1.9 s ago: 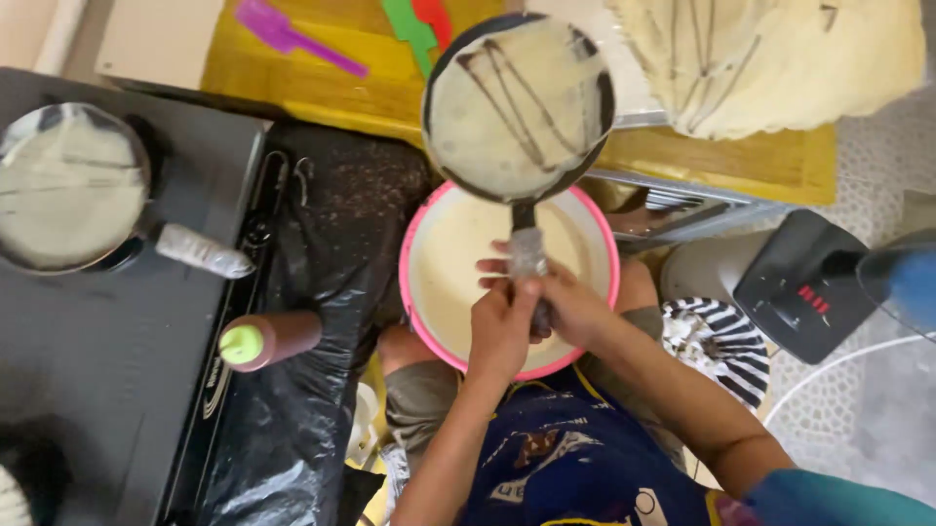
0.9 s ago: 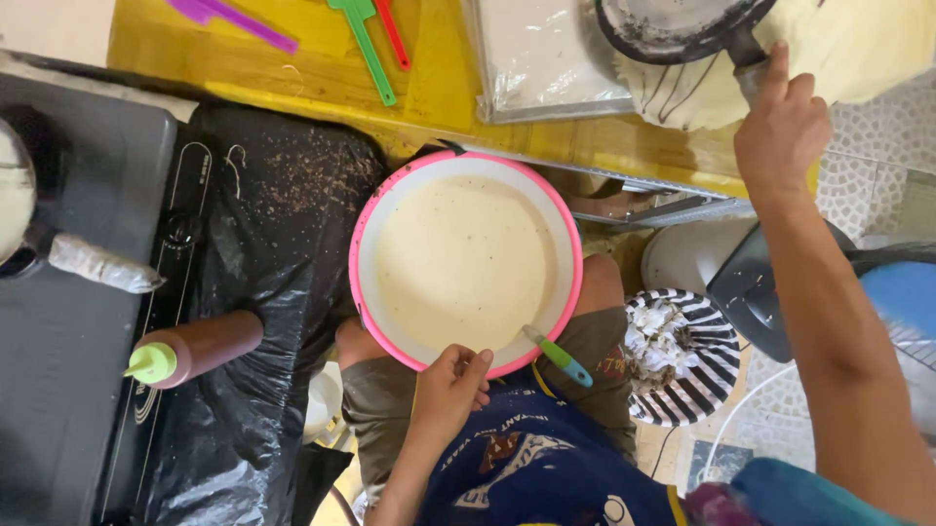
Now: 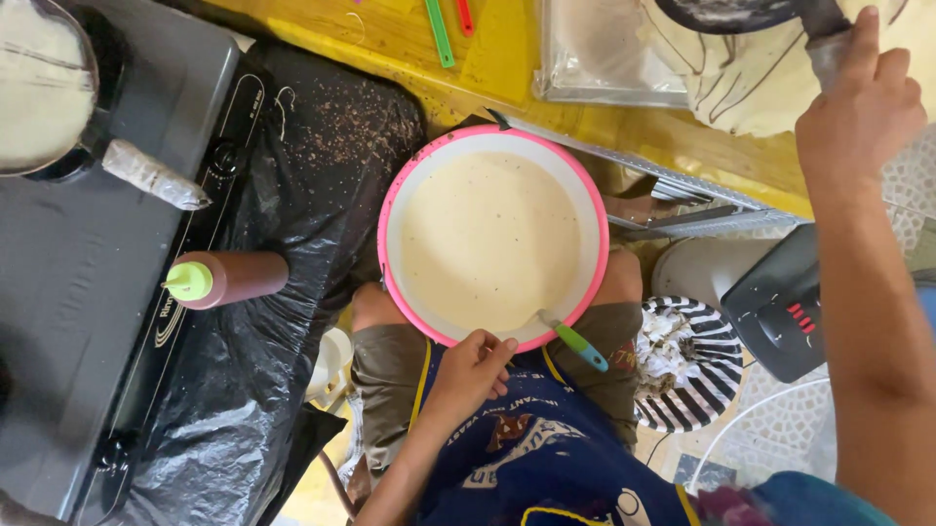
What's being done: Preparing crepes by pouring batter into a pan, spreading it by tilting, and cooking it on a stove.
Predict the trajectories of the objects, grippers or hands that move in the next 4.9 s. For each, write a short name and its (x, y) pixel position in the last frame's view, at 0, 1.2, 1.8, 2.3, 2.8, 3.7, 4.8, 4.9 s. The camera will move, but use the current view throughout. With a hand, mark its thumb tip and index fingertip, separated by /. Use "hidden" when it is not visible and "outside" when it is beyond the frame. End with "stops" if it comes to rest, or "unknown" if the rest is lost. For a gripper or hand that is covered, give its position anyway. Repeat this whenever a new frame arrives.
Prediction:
black crepe pan with wrapped handle: (731, 9) (243, 361) (461, 312) (231, 387) (154, 501) (448, 267) (433, 227) (436, 218)
chocolate squeeze bottle with green cap: (228, 278) (302, 291) (518, 326) hidden hidden (221, 307) stops
ladle with green handle: (567, 336) (567, 336) (567, 336) (567, 336) (584, 321) (622, 287) (532, 289) (536, 301)
left hand: (515, 340)/(504, 360) (325, 492)/(332, 499) (447, 423)/(450, 427) (308, 501)/(313, 494) outside (408, 361)/(380, 359) (442, 346)/(454, 349) (449, 335)/(459, 339)
right hand: (831, 102)/(877, 16) (299, 325)/(298, 243) (520, 364)/(513, 285) unknown

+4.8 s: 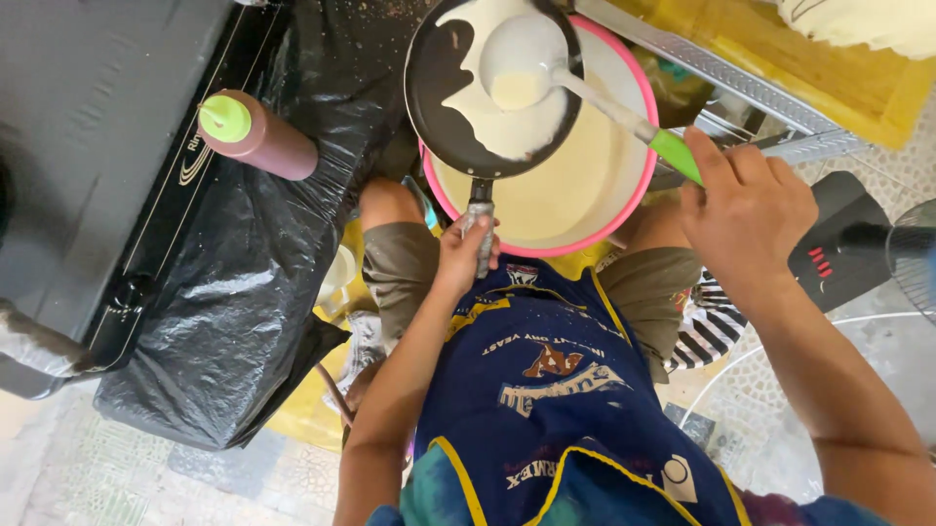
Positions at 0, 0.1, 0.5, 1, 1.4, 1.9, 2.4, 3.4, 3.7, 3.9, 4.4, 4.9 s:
black crepe pan with wrapped handle: (493, 83) (500, 71) (564, 129) (573, 120) (590, 127) (554, 121) (559, 146) (515, 141) (426, 152) (434, 183) outside outside
black crepe pan with wrapped handle: (37, 343) (37, 343) (37, 343) (37, 343) (37, 343) (37, 343) (37, 343) (37, 343) outside outside outside outside
ladle with green handle: (622, 117) (623, 133) (640, 131) (654, 139) (641, 139) (630, 189) (612, 212) hidden hidden hidden (615, 239) (615, 239)
chocolate-striped crepe: outside outside outside outside outside outside outside outside outside outside (65, 147) outside
left hand: (486, 218)/(495, 227) (496, 205)/(503, 215) (520, 195)/(513, 223) (516, 229)/(508, 244) (523, 231)/(516, 248) (457, 215)/(427, 212) (459, 205)/(449, 191) (462, 247)/(470, 259) (431, 292)/(436, 307) (439, 299)/(439, 319) (125, 329)/(159, 326) outside/(37, 292)
right hand: (712, 180)/(690, 133) (715, 195)/(692, 150) (694, 197)/(697, 151) (701, 205)/(712, 167) (682, 197)/(696, 161) (668, 225)/(672, 204) (647, 239)/(634, 225) (189, 295)/(199, 285) (19, 321)/(81, 300) outside/(39, 309) outside (588, 174)/(527, 152)

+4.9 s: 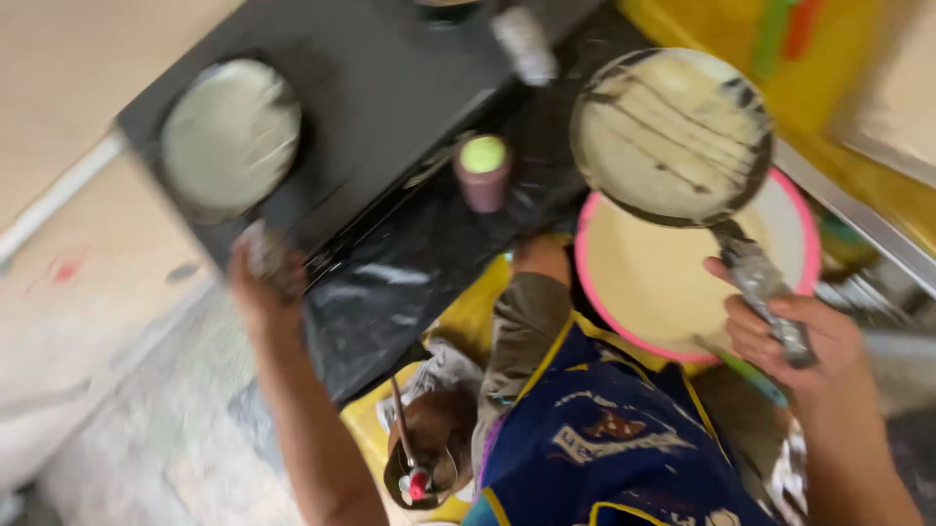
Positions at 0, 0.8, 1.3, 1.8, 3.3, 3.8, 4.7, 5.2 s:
black crepe pan with wrapped handle: (673, 136) outside outside outside outside outside outside outside
chocolate-striped crepe: (673, 134) hidden hidden hidden outside outside outside outside
right hand: (771, 310)/(709, 272) outside outside outside outside outside outside outside

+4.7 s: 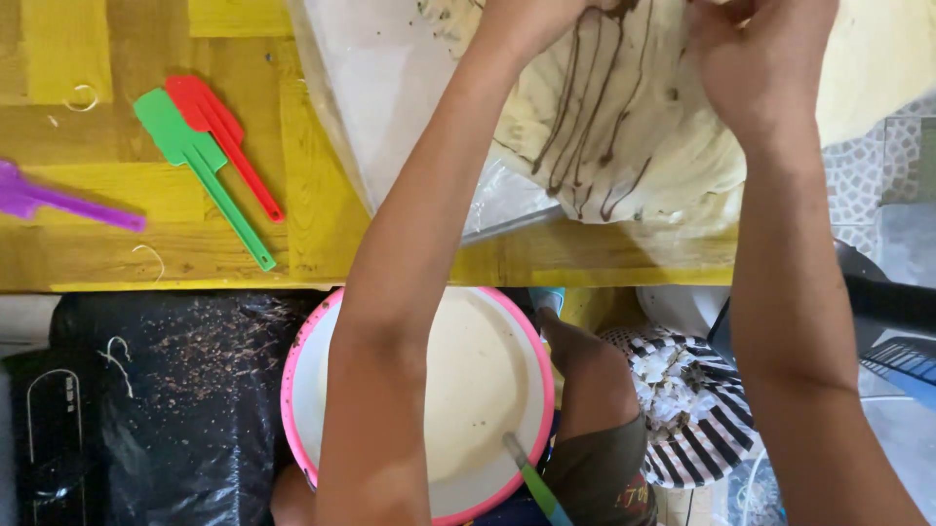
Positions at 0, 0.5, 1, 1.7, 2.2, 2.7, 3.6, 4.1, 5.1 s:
black crepe pan with wrapped handle: (400, 37) (302, 48) (122, 241) (122, 267) (110, 286) (147, 260) (601, 18) (605, 18) hidden
chocolate-striped crepe: (614, 95) (593, 92) (600, 93) (597, 93) (585, 94) (588, 98) (627, 102) stops
left hand: (584, 36)/(573, 21) (516, 188)/(493, 155) (417, 399)/(401, 376) (420, 438)/(385, 440) (413, 454)/(380, 455) (434, 436)/(403, 441) (631, 24)/(604, 45) (631, 32)/outside (649, 18)/outside
right hand: outside/(727, 5) (648, 90)/(674, 89) (688, 85)/(701, 92) (771, 64)/(757, 46) (641, 48)/(650, 48) outside/(689, 19) (660, 68)/(676, 73) (661, 70)/(672, 73) (715, 23)/(736, 59)

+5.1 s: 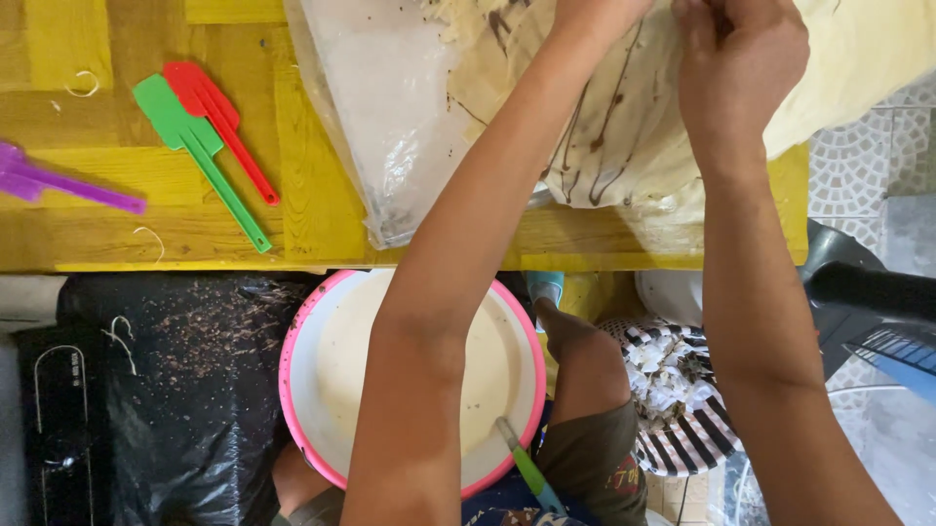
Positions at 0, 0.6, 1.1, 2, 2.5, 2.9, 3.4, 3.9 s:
black crepe pan with wrapped handle: hidden (323, 25) (192, 88) (92, 238) (55, 286) outside outside (286, 523)
chocolate-striped crepe: (622, 95) (594, 77) stops
left hand: (631, 2)/outside (499, 127)/(474, 95) (462, 276)/(443, 263) (395, 384)/(365, 395) (377, 420)/(344, 430) outside outside outside
right hand: (703, 7)/(723, 44) (642, 59)/(662, 61) (719, 40)/(707, 31) outside (693, 22)/outside (444, 376)/(428, 345) outside outside/(299, 519)

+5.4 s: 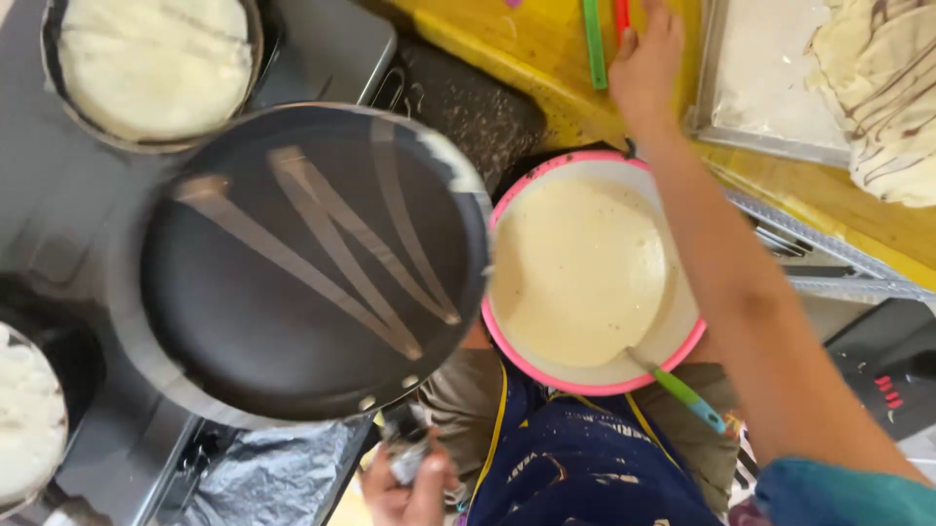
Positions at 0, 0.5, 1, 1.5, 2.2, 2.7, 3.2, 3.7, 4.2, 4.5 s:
black crepe pan with wrapped handle: (304, 263) (617, 184) (843, 441) (877, 424) (485, 289) (467, 286) (458, 311) (548, 286) (584, 273) (551, 249)
ladle with green handle: (673, 386) (673, 386) (673, 386) (673, 386) (673, 386) (673, 386) (646, 362) (712, 326) (714, 346) (713, 325)
red plastic spatula: (622, 18) (805, 103) (849, 481) (849, 481) (664, 76) hidden hidden hidden hidden hidden
left hand: (437, 454)/(433, 434) (584, 348)/(574, 359) (738, 493)/(704, 492) (768, 488)/(736, 490) (514, 454)/(491, 471) (487, 487)/(477, 483) (471, 496)/(448, 503) (504, 395)/(469, 402) (532, 352)/(516, 375) (524, 337)/(516, 363)
right hand: (624, 31)/(631, 22) (794, 160)/(792, 126) (822, 511)/(827, 500) (808, 503)/(824, 495) (668, 115)/(680, 64) (586, 216)/(607, 225) (651, 363)/(664, 332) (763, 353)/(755, 341) (809, 401)/(787, 348) (797, 383)/(775, 340)

